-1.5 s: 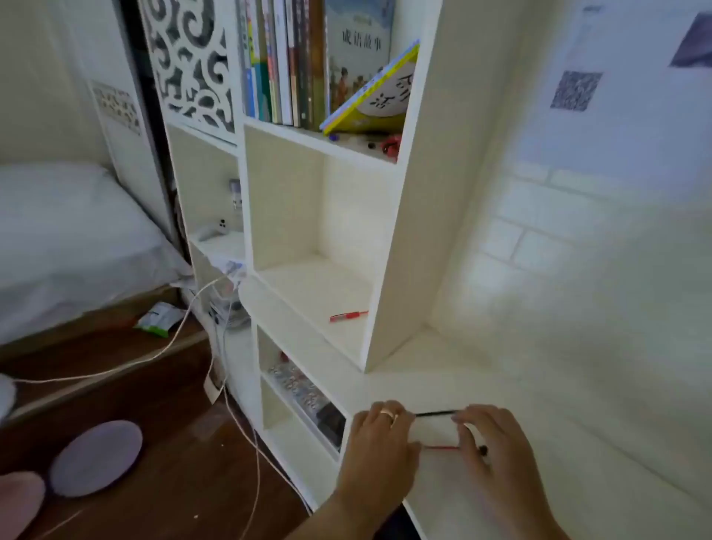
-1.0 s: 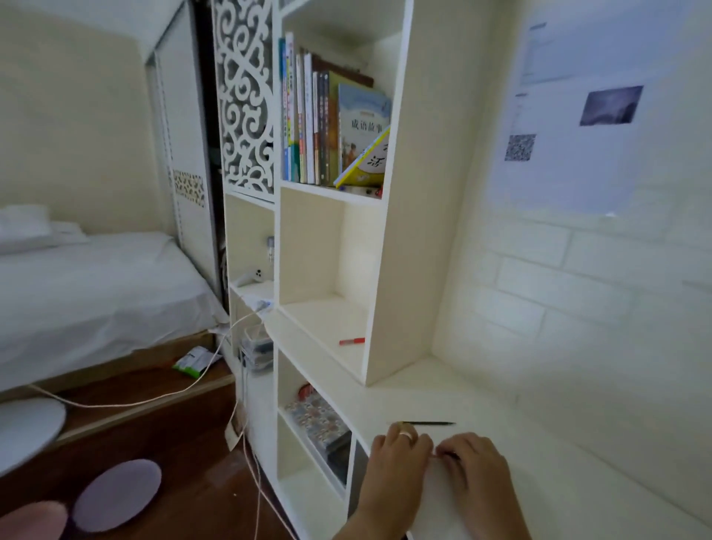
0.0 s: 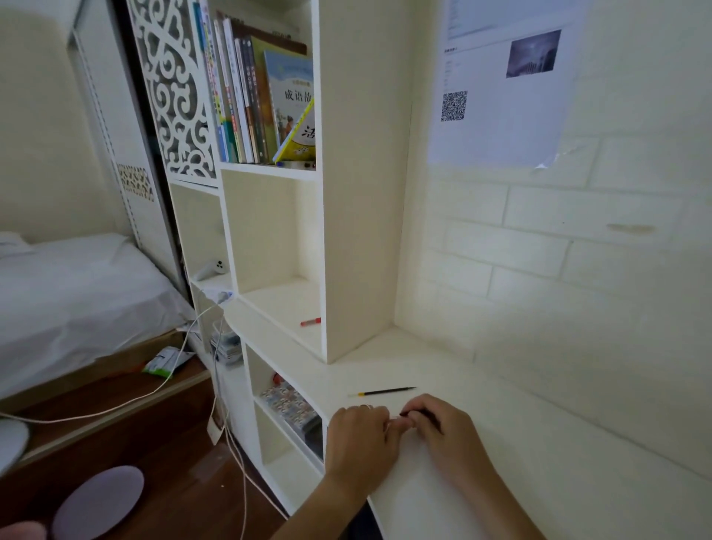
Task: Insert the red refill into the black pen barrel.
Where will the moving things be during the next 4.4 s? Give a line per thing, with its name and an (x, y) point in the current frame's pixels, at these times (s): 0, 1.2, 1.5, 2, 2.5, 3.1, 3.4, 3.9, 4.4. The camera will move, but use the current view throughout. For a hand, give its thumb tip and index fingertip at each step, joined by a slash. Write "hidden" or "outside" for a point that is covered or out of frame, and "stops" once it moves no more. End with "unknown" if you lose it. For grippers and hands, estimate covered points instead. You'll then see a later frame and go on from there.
black pen cap: (421, 415) (434, 412) hidden hidden hidden (435, 414) hidden hidden hidden
left hand: (407, 419)/(377, 444) (382, 409)/(390, 414) (372, 416)/(385, 423) (368, 419)/(383, 423) stops
right hand: (416, 415)/(405, 419) (416, 388)/(415, 419) (412, 402)/(411, 418) (413, 407)/(409, 404) (412, 401)/(411, 415) (411, 405)/(406, 410) (411, 401)/(412, 417) (411, 397)/(415, 416) (413, 400)/(412, 411)

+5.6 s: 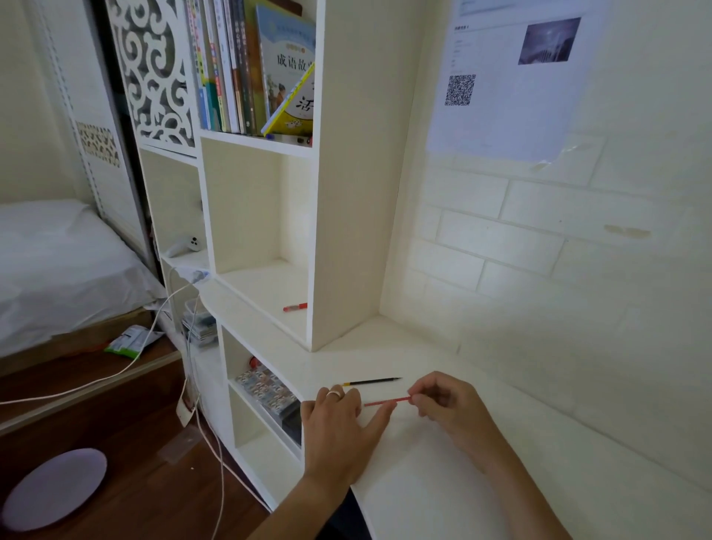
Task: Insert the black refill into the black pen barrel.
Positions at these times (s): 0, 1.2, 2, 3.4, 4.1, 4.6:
red pen refill: (385, 402) (389, 402) (413, 355) (383, 364) stops
black pen refill: (370, 381) (370, 381) (370, 381) (370, 381) (382, 367) (394, 374)
black pen barrel: (366, 404) (363, 405) hidden hidden (328, 408) (331, 401)
small metal pen tip: (412, 397) (422, 386) (422, 386) hidden hidden hidden
left hand: (388, 400)/(360, 423) (388, 398)/(360, 423) (358, 391)/(358, 400) (362, 396)/(373, 389) (343, 399)/(363, 374) (359, 387)/(361, 391)
right hand: (416, 401)/(411, 399) (440, 366)/(427, 370) (437, 359)/(430, 360) (424, 383)/(418, 378) (406, 363)/(400, 366) (421, 367)/(407, 368)

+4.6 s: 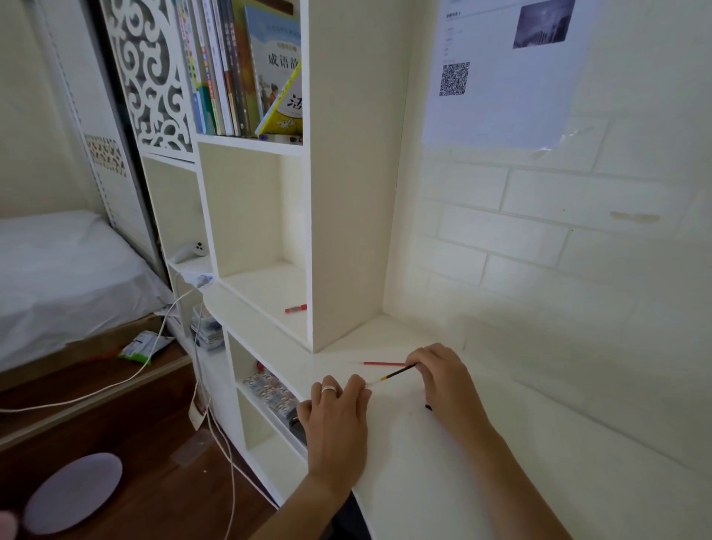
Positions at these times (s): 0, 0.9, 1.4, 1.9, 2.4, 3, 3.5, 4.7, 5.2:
black pen refill: (395, 373) (394, 373) (386, 377) (373, 384) (372, 386) (374, 387) (371, 390) hidden hidden
small metal pen tip: hidden hidden hidden hidden hidden (386, 382) (376, 387) (376, 393) hidden
left hand: (360, 387)/(362, 391) (350, 397)/(368, 384) (353, 395)/(370, 382) (356, 395)/(367, 388) (353, 397)/(368, 385) (355, 397)/(370, 387) (357, 397)/(372, 388) (362, 397)/(376, 394) (367, 395)/(378, 393)
right hand: (423, 365)/(410, 367) (426, 365)/(410, 364) (412, 364)/(401, 366) (388, 379)/(382, 384) (419, 376)/(427, 383) (390, 381)/(385, 380) (381, 387)/(376, 383) (380, 382)/(383, 398) (381, 382)/(383, 395)

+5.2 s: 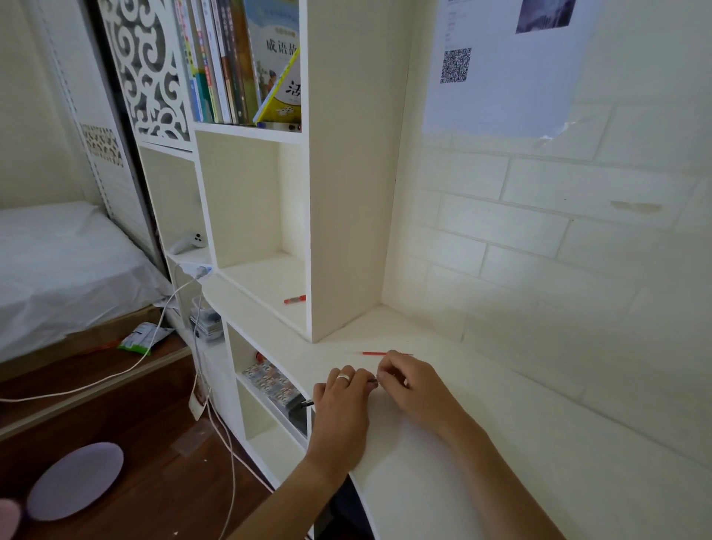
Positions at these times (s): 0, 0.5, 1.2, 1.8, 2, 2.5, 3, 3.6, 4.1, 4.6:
black pen barrel: (338, 393) (340, 393) (342, 393) (344, 391) (343, 390) (347, 398) (349, 401) (347, 400) (363, 392) (364, 390)
black pen cap: hidden hidden hidden (412, 378) (402, 379) (388, 389) (390, 397) (389, 400) (397, 391) (393, 390)
left hand: (365, 384)/(376, 382) (364, 386)/(380, 387) (361, 383)/(375, 382) (363, 386)/(377, 382) (363, 386)/(379, 381) (365, 388)/(379, 385) (367, 396)/(376, 395) (366, 403)/(388, 356) (383, 384)/(376, 395) (356, 393)/(373, 401)
right hand: (379, 371)/(382, 384) (379, 374)/(382, 395) (422, 397)/(426, 392) (395, 383)/(397, 378) (389, 382)/(383, 380) (396, 388)/(397, 389) (398, 396)/(399, 397) (395, 400)/(396, 402) (408, 389)/(409, 392) (403, 387)/(405, 391)

